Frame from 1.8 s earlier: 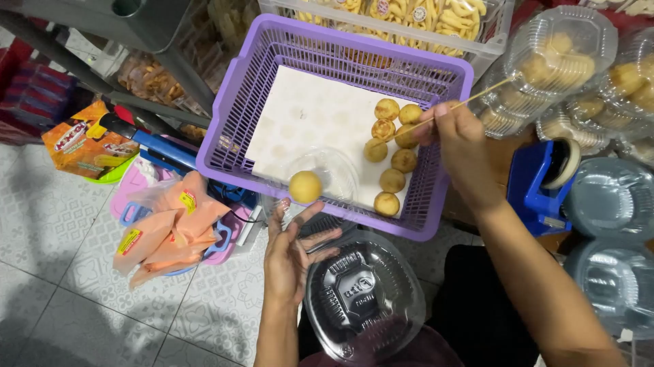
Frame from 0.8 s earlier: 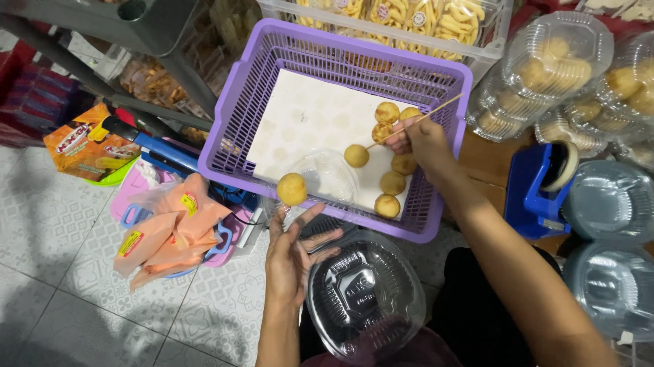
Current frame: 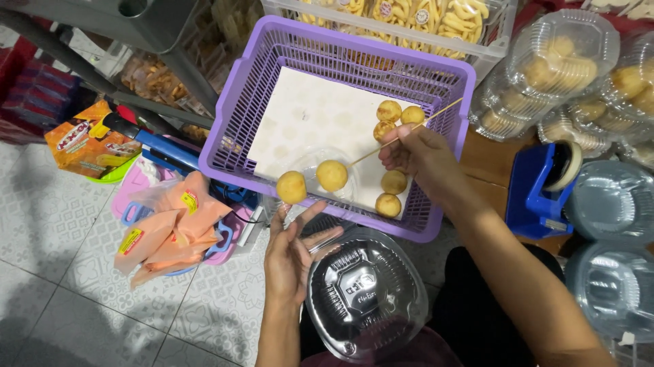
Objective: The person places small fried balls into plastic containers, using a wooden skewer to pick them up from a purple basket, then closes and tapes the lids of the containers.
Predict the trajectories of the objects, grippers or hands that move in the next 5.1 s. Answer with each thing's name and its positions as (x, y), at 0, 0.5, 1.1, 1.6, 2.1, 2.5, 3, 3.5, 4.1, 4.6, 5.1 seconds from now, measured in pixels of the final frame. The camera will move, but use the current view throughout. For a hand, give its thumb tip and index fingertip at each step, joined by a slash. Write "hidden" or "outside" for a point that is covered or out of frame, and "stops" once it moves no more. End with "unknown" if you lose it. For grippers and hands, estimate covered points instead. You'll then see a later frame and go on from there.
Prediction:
wooden skewer: (406, 131) (453, 99) (445, 99) (440, 99) (422, 107) (390, 144) (403, 143) (443, 123) (415, 154) hidden hidden
clear plastic clamshell container: (342, 250) (340, 248) (342, 247) (341, 247) (342, 244) (346, 244) (334, 237) (335, 237) (343, 240) (348, 243) (353, 245)
golden fried ball: (291, 187) (287, 187) (290, 186) (290, 186) (289, 184) (292, 183) (275, 184) (276, 185) (287, 184) (292, 185) (293, 185)
golden fried ball: (331, 175) (316, 178) (318, 178) (318, 178) (317, 176) (319, 173) (301, 170) (301, 172) (313, 172) (320, 173) (321, 173)
browned fried ball: (383, 131) (383, 131) (383, 131) (381, 128) (349, 124) (321, 195) (319, 188) (301, 204) (314, 206) (321, 207) (321, 207)
left hand: (296, 223)/(293, 209) (292, 225)/(288, 205) (294, 223)/(290, 205) (294, 223)/(290, 202) (294, 220)/(291, 203) (293, 219)/(292, 206) (279, 219)/(279, 205) (282, 221)/(278, 206) (290, 220)/(287, 204) (296, 221)/(292, 206) (301, 221)/(298, 204)
right hand: (401, 130)/(385, 142) (436, 101)/(420, 111) (404, 113)/(400, 127) (429, 100)/(412, 109) (422, 102)/(405, 108) (391, 139)/(372, 149) (400, 142)/(382, 153) (420, 132)/(416, 142) (406, 162)/(411, 165) (434, 179)/(447, 166) (418, 296)/(401, 252)

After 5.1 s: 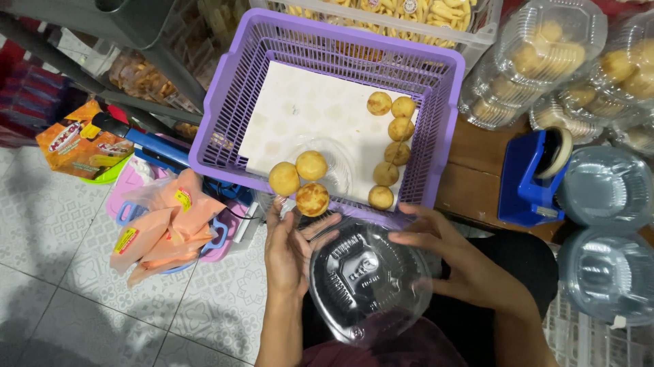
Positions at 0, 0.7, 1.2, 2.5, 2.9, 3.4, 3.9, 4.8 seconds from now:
clear plastic clamshell container: (344, 236) (363, 236) (352, 227) (486, 275) (470, 237) (469, 209) (465, 197) (467, 191)
golden fried ball: (284, 178) (316, 191) (331, 207) (488, 252) (483, 225) (484, 211) (475, 209) (474, 205)
golden fried ball: (312, 165) (346, 187) (367, 208) (502, 283) (475, 248) (462, 222) (450, 208) (449, 199)
browned fried ball: (312, 199) (336, 222) (348, 244) (463, 274) (452, 227) (459, 199) (462, 185) (466, 181)
left hand: (292, 214)/(290, 197) (302, 224)/(309, 211) (295, 238)/(316, 204) (440, 243)/(461, 252) (433, 228)/(435, 221) (444, 202)/(422, 204) (437, 214)/(430, 214) (436, 202)/(437, 215)
right hand: (409, 285)/(391, 242) (431, 239)/(421, 244) (403, 195)/(400, 204) (531, 292)/(521, 266) (497, 270)/(504, 257) (464, 243)/(463, 240) (464, 229)/(456, 231) (496, 211)/(486, 215)

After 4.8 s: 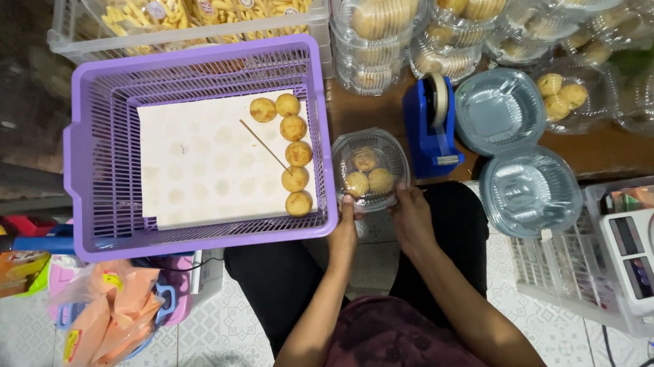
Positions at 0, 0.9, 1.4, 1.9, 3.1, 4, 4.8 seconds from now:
clear plastic clamshell container: (370, 169) (371, 161) (372, 160) (371, 160) (369, 156) stops
golden fried ball: (381, 180) (381, 172) (382, 172) (383, 170) (380, 165) stops
golden fried ball: (357, 183) (357, 172) (359, 172) (358, 170) stops
browned fried ball: (365, 160) (369, 150) (370, 150) (370, 149) (367, 146) stops
left hand: (346, 191)/(353, 202) (344, 182)/(354, 197) (353, 189)/(359, 197) (344, 178)/(355, 192) (356, 186)/(357, 193) stops
right hand: (400, 179)/(395, 185) (399, 176)/(396, 179) (401, 176)/(397, 180) (401, 175)/(398, 178) (468, 145)/(467, 140) (451, 143)/(451, 145) (445, 174)/(451, 179)

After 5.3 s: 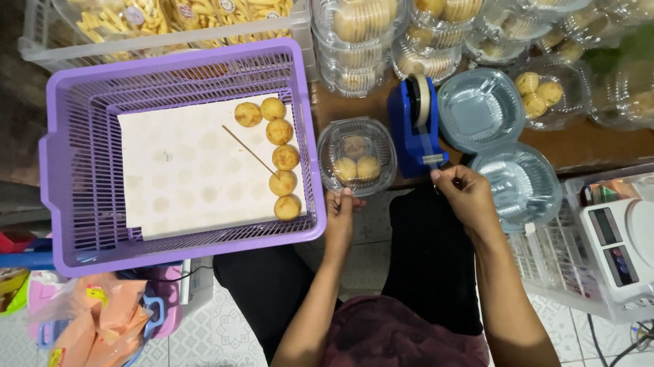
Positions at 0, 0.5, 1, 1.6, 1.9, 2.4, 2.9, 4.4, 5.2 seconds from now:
piece of clear tape: (433, 165) (432, 166) (433, 166) (436, 168) (433, 177) (361, 202) stops
right hand: (433, 171)/(438, 182) (429, 169)/(437, 178) (431, 168)/(440, 179) (437, 169)/(445, 178) (435, 177)/(442, 190) (369, 202)/(366, 204) (368, 197)/(363, 202) (366, 191)/(370, 205) (365, 196)/(367, 204)

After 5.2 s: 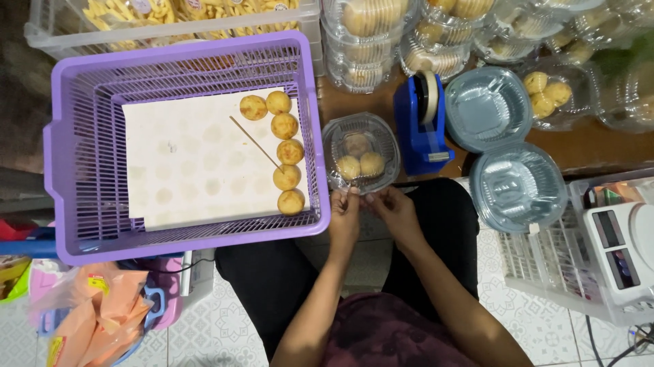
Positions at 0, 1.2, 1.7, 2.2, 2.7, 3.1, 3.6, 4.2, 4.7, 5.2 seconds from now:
clear plastic clamshell container: (360, 153) (361, 155) (361, 154) (362, 153) (363, 159) (376, 187) (441, 180) (598, 85) (595, 71) (595, 70)
golden fried ball: (372, 163) (373, 166) (374, 166) (374, 164) (374, 168) (387, 195) (458, 191) (612, 99) (606, 85) (609, 82)
golden fried ball: (348, 167) (350, 168) (350, 169) (351, 168) (351, 172) (364, 202) (426, 197) (578, 95) (576, 82) (576, 81)
browned fried ball: (357, 145) (358, 146) (358, 146) (358, 145) (359, 150) (369, 178) (436, 165) (597, 71) (593, 58) (595, 56)
left hand: (354, 186)/(354, 196) (357, 187)/(359, 197) (356, 187)/(357, 198) (345, 185)/(354, 201) (341, 187)/(347, 198) (356, 224)/(360, 230) (420, 225)/(424, 234) (574, 116)/(564, 126) (573, 99)/(564, 109) (572, 96)/(562, 107)
right hand: (368, 192)/(369, 200) (371, 190)/(367, 187) (370, 184)/(368, 195) (376, 183)/(376, 186) (392, 177)/(390, 178) (409, 204)/(407, 205) (482, 207)/(481, 210) (628, 118)/(624, 118) (622, 103)/(615, 100) (632, 100)/(621, 97)

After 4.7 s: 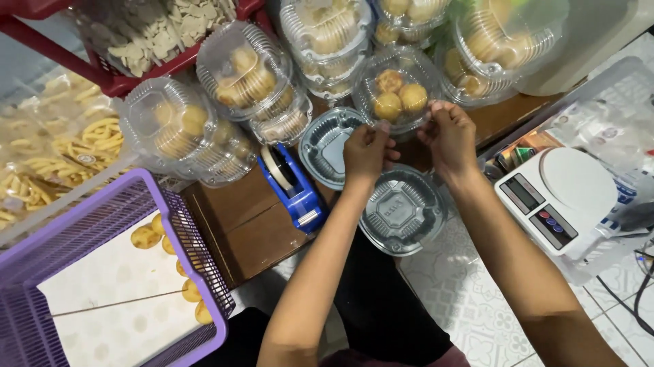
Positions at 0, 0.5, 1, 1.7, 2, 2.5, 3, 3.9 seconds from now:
left hand: (384, 128)/(386, 135) (385, 122)/(388, 131) (383, 118)/(389, 134) (386, 182)/(387, 180) (407, 248)/(403, 239) (402, 254)/(399, 242) (405, 254)/(397, 244) (396, 255)/(395, 244)
right hand: (437, 104)/(432, 104) (443, 99)/(435, 99) (445, 101)/(436, 105) (460, 152)/(464, 151) (403, 242)/(398, 232) (405, 257)/(399, 237) (408, 260)/(403, 245) (408, 258)/(405, 247)

